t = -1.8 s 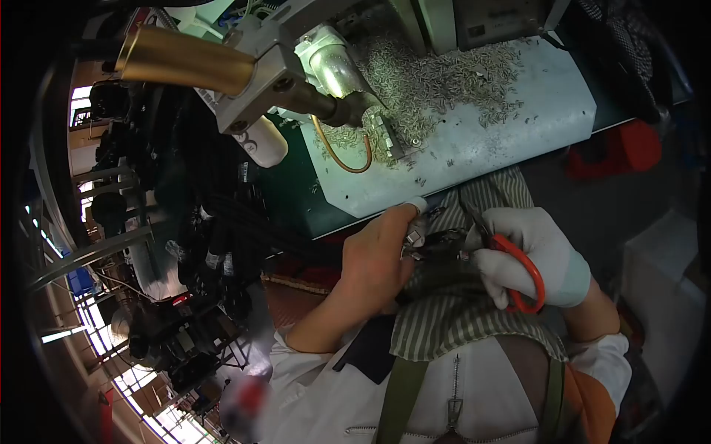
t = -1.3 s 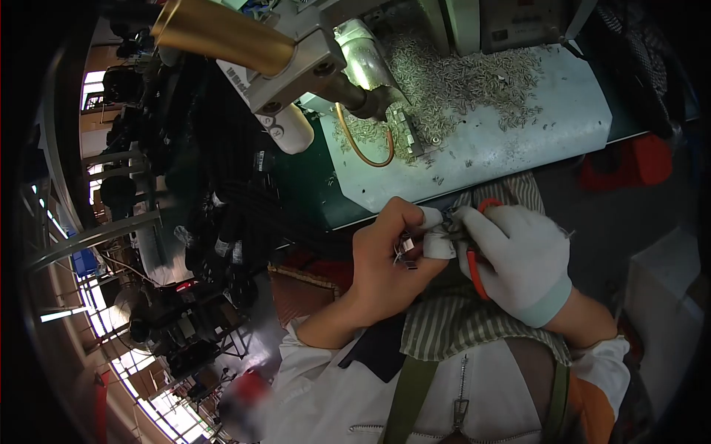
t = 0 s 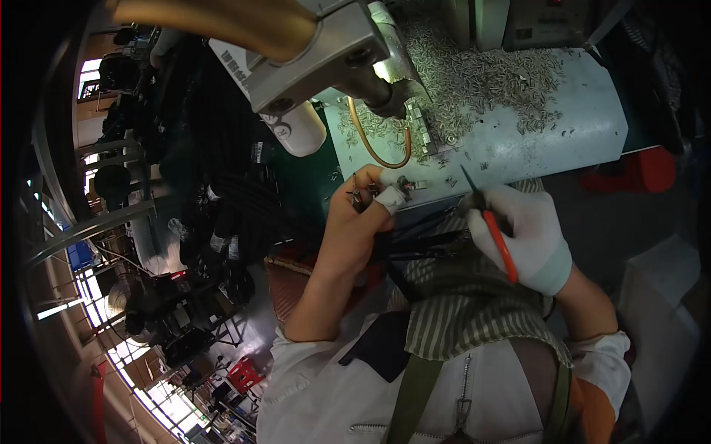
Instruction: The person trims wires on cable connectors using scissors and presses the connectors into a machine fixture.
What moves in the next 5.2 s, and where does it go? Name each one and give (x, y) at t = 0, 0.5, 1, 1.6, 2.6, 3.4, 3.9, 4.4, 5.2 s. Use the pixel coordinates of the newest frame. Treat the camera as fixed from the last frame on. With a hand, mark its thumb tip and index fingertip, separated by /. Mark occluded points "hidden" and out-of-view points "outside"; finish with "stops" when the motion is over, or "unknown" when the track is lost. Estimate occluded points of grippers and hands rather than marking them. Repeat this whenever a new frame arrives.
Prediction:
red-handled scissors: (491, 226) (453, 114) (449, 112) (451, 112) (449, 109) (499, 258) (503, 290) (495, 271) (514, 240)
bunch of black cables with metal connectors: (373, 193) (410, 123) (414, 116) (411, 118) (413, 115) (382, 238) (393, 267) (372, 223) (416, 256)
left hand: (396, 194)/(397, 184) (405, 131)/(400, 123) (393, 136)/(393, 131) (405, 136)/(397, 130) (403, 144)/(394, 128) (401, 236)/(417, 218) (418, 274)/(430, 256) (407, 219)/(421, 217) (428, 254)/(434, 226)
right hand: (475, 218)/(487, 219) (428, 119)/(444, 135) (427, 125)/(449, 137) (427, 122)/(452, 132) (428, 121)/(447, 130) (477, 267)/(474, 266) (487, 308)/(508, 321) (471, 276)/(489, 270) (479, 245)/(488, 238)

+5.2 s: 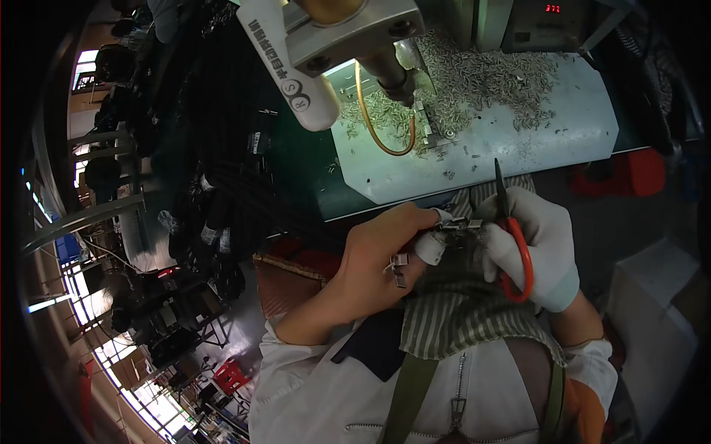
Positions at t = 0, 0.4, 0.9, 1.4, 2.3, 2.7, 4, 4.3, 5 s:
red-handled scissors: (513, 228) (498, 234) (472, 258) (471, 249) (459, 113) (450, 103) (484, 206) (495, 245) (481, 240)
bunch of black cables with metal connectors: (417, 244) (413, 238) (405, 226) (414, 231) (373, 122) (408, 111) (429, 222) (431, 232) (421, 223)
left hand: (428, 242)/(434, 214) (434, 255)/(437, 231) (440, 234)/(416, 207) (448, 230)/(422, 212) (403, 126)/(397, 123) (399, 126)/(392, 124) (406, 234)/(430, 193) (428, 250)/(444, 214) (452, 224)/(429, 198)
right hand: (480, 232)/(488, 226) (471, 246)/(464, 245) (468, 253)/(469, 221) (463, 244)/(465, 215) (441, 115)/(457, 138) (435, 116)/(447, 130) (460, 218)/(480, 223) (481, 225)/(485, 208) (482, 228)/(485, 201)

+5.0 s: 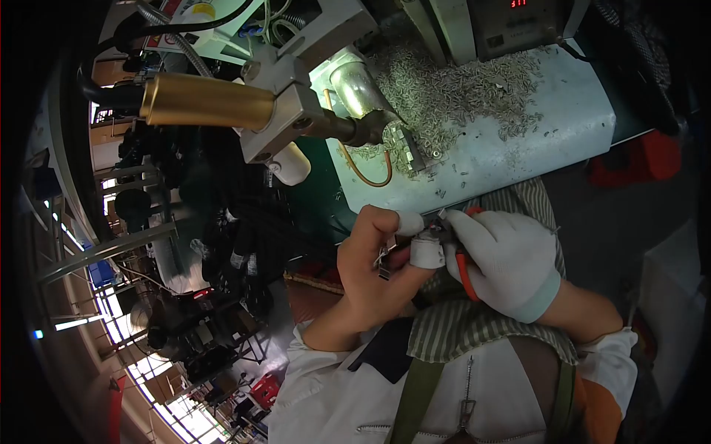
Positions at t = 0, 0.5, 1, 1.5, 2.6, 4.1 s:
red-handled scissors: (460, 258) (451, 266) (448, 253) (430, 133) (422, 126) (449, 259)
bunch of black cables with metal connectors: (400, 246) (388, 259) (391, 226) (363, 150) (390, 138) (388, 227)
left hand: (430, 245)/(405, 224) (417, 254)/(401, 232) (420, 228)/(408, 212) (385, 155)/(379, 160) (383, 156)/(380, 161) (417, 230)/(397, 214)
right hand: (462, 245)/(459, 220) (436, 275)/(443, 262) (436, 246)/(441, 234) (410, 138)/(430, 156) (408, 141)/(427, 152) (441, 259)/(437, 231)

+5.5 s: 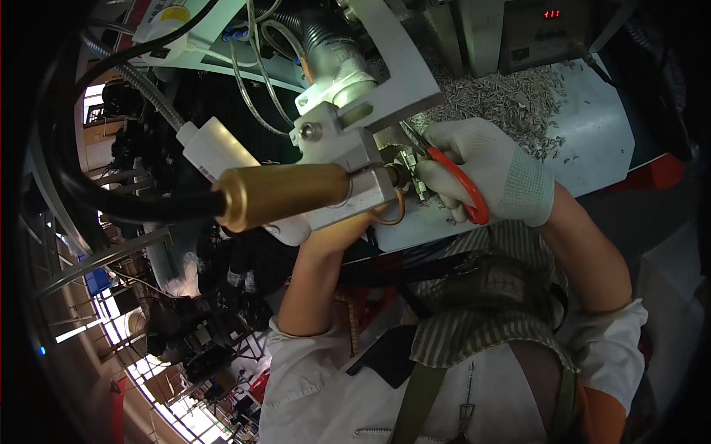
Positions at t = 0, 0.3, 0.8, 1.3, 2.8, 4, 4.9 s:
red-handled scissors: (441, 160) (441, 159) (523, 187) (472, 309) (494, 306) (469, 179) (435, 152)
bunch of black cables with metal connectors: (405, 166) (404, 166) (341, 236) (445, 297) (438, 296) (393, 180) (404, 166)
left hand: (390, 191)/(389, 180) (397, 191)/(399, 173) (365, 229)/(383, 223) (431, 342)/(425, 338) (463, 287)/(444, 276) (392, 188)/(399, 191) (379, 191)/(391, 177)
right hand: (423, 176)/(445, 181) (421, 180)/(445, 191) (494, 193)/(504, 180) (478, 336)/(451, 323) (485, 311)/(484, 285) (450, 188)/(464, 203) (415, 169)/(438, 179)

